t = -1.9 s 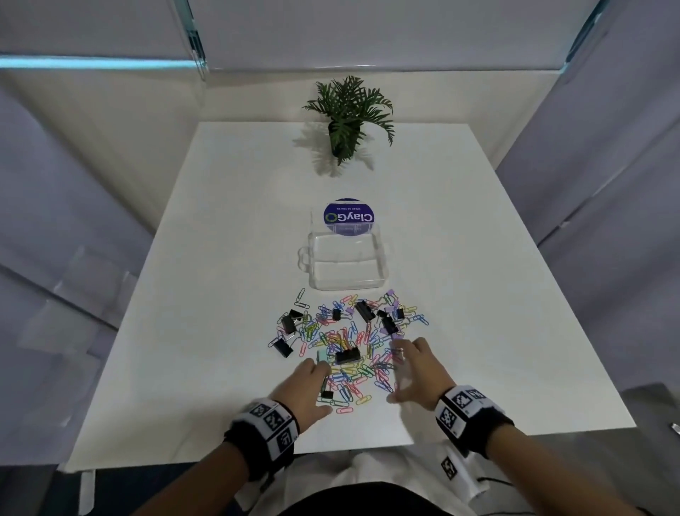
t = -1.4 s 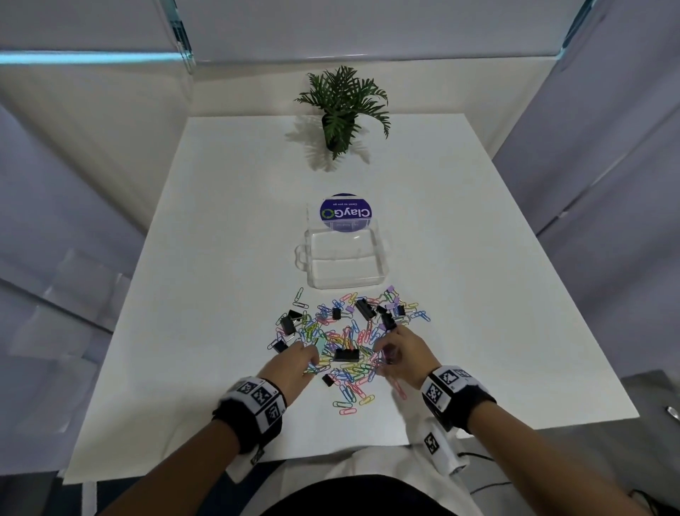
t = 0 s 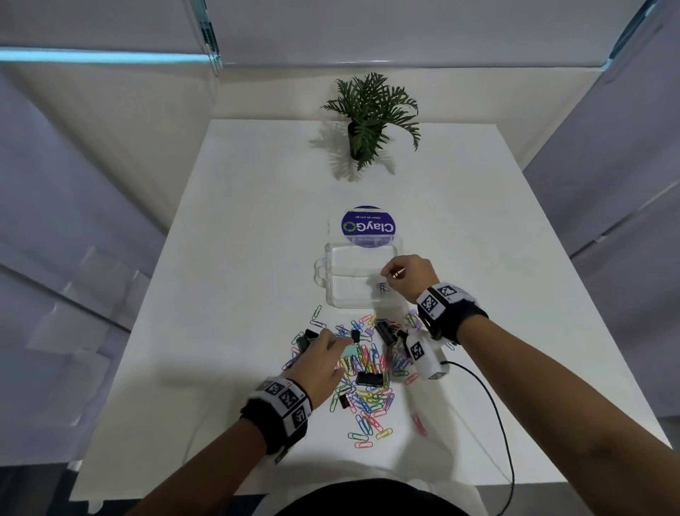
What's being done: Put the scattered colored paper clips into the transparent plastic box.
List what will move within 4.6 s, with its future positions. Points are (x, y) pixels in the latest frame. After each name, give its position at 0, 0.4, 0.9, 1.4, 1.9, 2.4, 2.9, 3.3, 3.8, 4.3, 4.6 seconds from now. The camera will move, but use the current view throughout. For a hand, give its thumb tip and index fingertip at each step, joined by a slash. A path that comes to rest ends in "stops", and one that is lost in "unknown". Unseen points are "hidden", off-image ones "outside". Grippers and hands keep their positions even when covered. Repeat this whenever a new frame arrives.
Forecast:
bunch of colored paper clips: (389, 281) (374, 289) (374, 289) (374, 289) (374, 289) (374, 289) (374, 289) hidden hidden hidden hidden
bunch of colored paper clips: hidden hidden hidden hidden hidden (387, 385) (394, 385) (385, 296) (381, 285) stops
bunch of colored paper clips: hidden hidden hidden hidden hidden (351, 365) (343, 363) (346, 318) (356, 281) (353, 290) (353, 290)
left hand: (345, 362)/(354, 332) (348, 356)/(359, 344) (311, 345)/(320, 333) (345, 376)/(350, 337) (344, 377)/(351, 341) (347, 369)/(356, 357) (344, 364)/(345, 360) (349, 323)/(349, 318) (354, 281)/(355, 277) (338, 277)/(353, 277) (369, 334)/(378, 327)
right hand: (392, 278)/(384, 278) (400, 297)/(386, 296) (397, 368)/(388, 356) (386, 389)/(380, 365) (392, 423)/(394, 360) (386, 406)/(384, 389) (395, 396)/(396, 391) (388, 306)/(387, 302) (398, 286)/(386, 281) (419, 314)/(405, 315) (421, 368)/(410, 367)

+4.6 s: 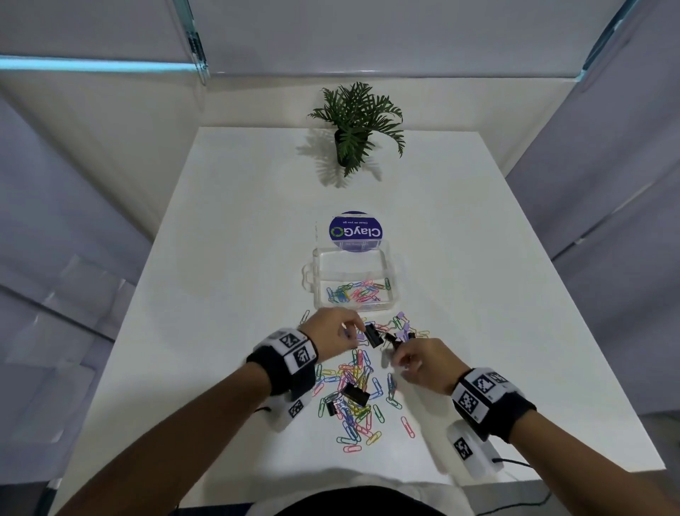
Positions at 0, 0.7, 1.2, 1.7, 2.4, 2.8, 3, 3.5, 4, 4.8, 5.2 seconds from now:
large black binder clip: (356, 395) (353, 383) (302, 384) stops
small black binder clip: (331, 409) (331, 409) (331, 409) (329, 409) (295, 415) hidden hidden hidden hidden hidden hidden
bunch of colored paper clips: hidden hidden hidden hidden hidden hidden hidden (374, 396) (375, 391) (365, 384) (381, 382)
left hand: (355, 337)/(365, 331) (352, 378)/(360, 369) (306, 378)/(311, 372) (341, 411)/(328, 385) (300, 412)/(301, 398) (300, 405)/(309, 383) (304, 396)/(314, 372) (343, 447)/(349, 383) (367, 430)/(361, 383) (360, 402)/(366, 364) (359, 390)/(361, 379)
right hand: (408, 370)/(397, 369) (390, 413)/(381, 383) (366, 414)/(363, 371) (354, 433)/(340, 374) (369, 381)/(357, 367) (338, 413)/(321, 403) (344, 409)/(332, 407) (389, 419)/(374, 364) (386, 421)/(373, 359) (374, 400)/(370, 375) (384, 387)/(385, 379)

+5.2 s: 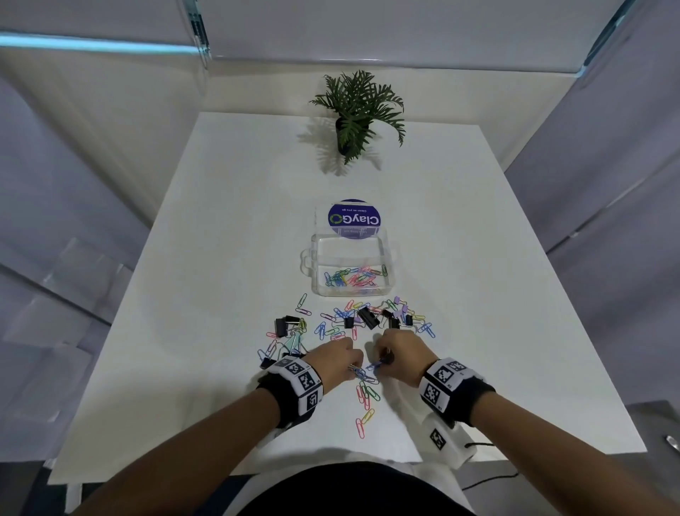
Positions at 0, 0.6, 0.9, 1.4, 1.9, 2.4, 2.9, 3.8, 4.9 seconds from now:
bunch of colored paper clips: (376, 363) (368, 267) (363, 276) (363, 276) hidden hidden hidden hidden hidden
bunch of colored paper clips: (354, 367) (349, 343) (348, 337) (341, 313) (333, 265) (333, 275) hidden hidden hidden
left hand: (354, 370)/(356, 361) (339, 346)/(344, 337) (335, 341)/(340, 336) (341, 312)/(341, 320) (327, 263)/(335, 257) (337, 310)/(346, 310) (335, 404)/(340, 357) (353, 395)/(358, 366) (368, 396)/(363, 371)
right hand: (378, 368)/(380, 360) (371, 271)/(368, 265) (388, 275)/(370, 271) (398, 358)/(392, 353) (393, 367)/(387, 359) (387, 374)/(388, 362) (366, 419)/(368, 366) (389, 412)/(382, 367) (380, 391)/(378, 381)

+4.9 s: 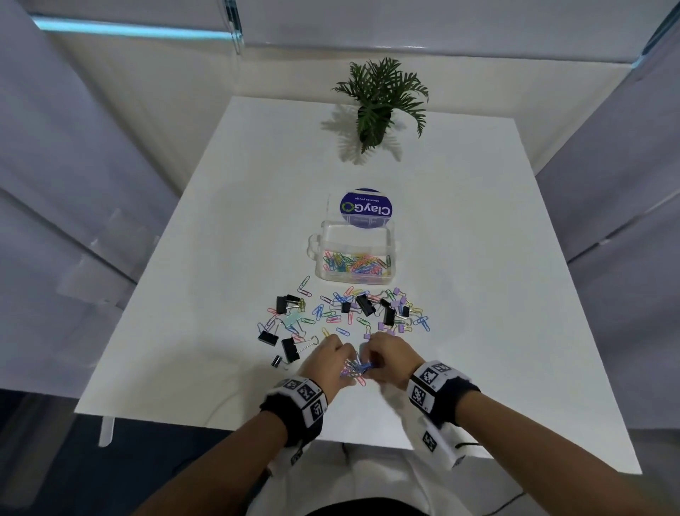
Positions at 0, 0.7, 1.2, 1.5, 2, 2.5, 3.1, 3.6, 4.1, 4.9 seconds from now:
bunch of colored paper clips: (361, 366) (374, 319) (373, 258) (365, 263) hidden hidden hidden hidden hidden hidden
bunch of colored paper clips: (348, 368) (352, 341) (344, 325) (340, 283) (342, 256) (346, 264) hidden hidden hidden hidden
left hand: (355, 378)/(353, 354) (333, 339)/(346, 332) (340, 328)/(342, 325) (342, 282)/(342, 283) (343, 256)/(341, 254) (335, 259)/(346, 257) (327, 325)/(333, 295) (333, 339)/(338, 320) (338, 339)/(345, 315) (344, 339)/(350, 302)
right hand: (365, 374)/(365, 365) (362, 338)/(369, 331) (384, 260)/(374, 255) (395, 274)/(377, 270) (378, 374)/(376, 357) (372, 364)/(362, 357) (383, 346)/(376, 342) (353, 350)/(354, 344) (377, 354)/(371, 349) (365, 373)/(367, 350)

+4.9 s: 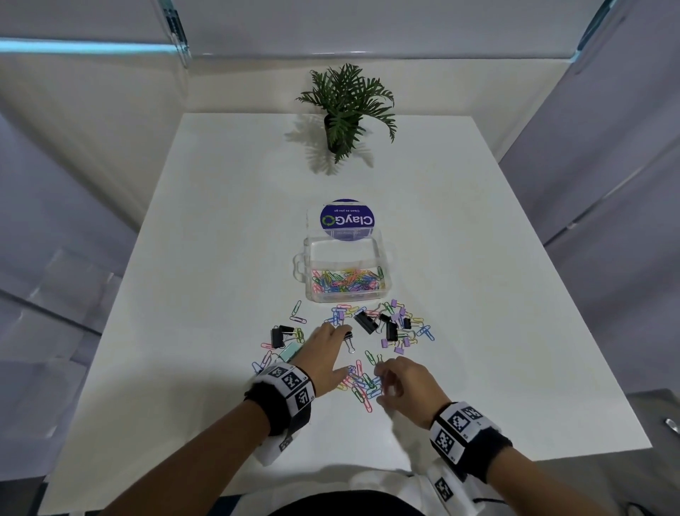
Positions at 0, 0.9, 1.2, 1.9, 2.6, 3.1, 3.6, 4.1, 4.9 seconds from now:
bunch of colored paper clips: (363, 385) (351, 379) (354, 377) (390, 317) (367, 282) hidden hidden hidden hidden
bunch of colored paper clips: hidden hidden hidden hidden hidden (355, 368) (355, 370) (364, 372) (396, 330)
left hand: (350, 365)/(350, 324) (341, 390)/(340, 362) (342, 388)/(343, 361) (359, 374)/(379, 348) (349, 383)/(349, 378) (347, 379)/(339, 353) (343, 363)/(348, 365) (344, 371)/(344, 355) (369, 391)/(399, 364)
right hand: (379, 399)/(375, 372) (355, 404)/(345, 357) (361, 385)/(353, 375) (392, 331)/(386, 331) (390, 284)/(377, 279) (389, 386)/(377, 366) (360, 386)/(348, 352) (370, 382)/(368, 376) (397, 340)/(397, 336)

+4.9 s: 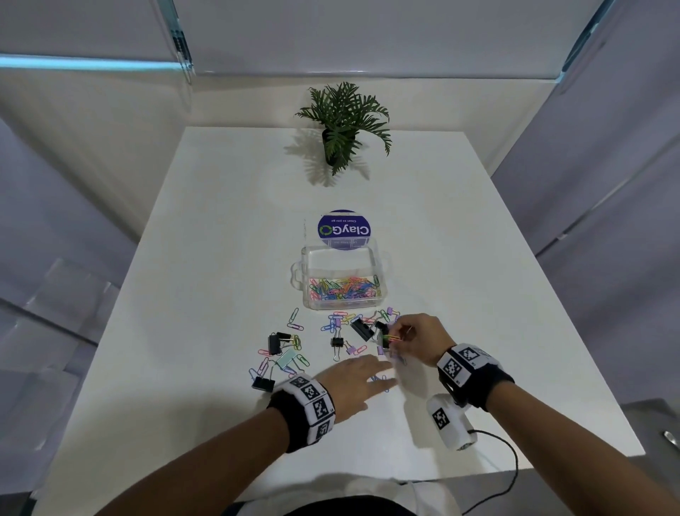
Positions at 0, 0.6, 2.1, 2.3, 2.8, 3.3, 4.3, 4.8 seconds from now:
bunch of colored paper clips: (391, 336) (369, 274) (362, 288) hidden hidden hidden hidden hidden
few colored paper clips: hidden hidden hidden hidden (335, 387) (339, 383) (336, 375) (330, 317)
left hand: (365, 398)/(394, 371) (307, 432)/(332, 406) (330, 368)/(330, 367) (331, 380)/(329, 377) (335, 385)/(327, 364) (324, 384)/(325, 376) (323, 375)/(334, 374) (323, 321)/(331, 318)
right hand: (393, 346)/(392, 342) (372, 276)/(369, 271) (374, 375)/(371, 382) (374, 383)/(370, 382) (371, 388)/(367, 391) (363, 359)/(367, 361) (358, 394)/(338, 395) (360, 393)/(358, 399)

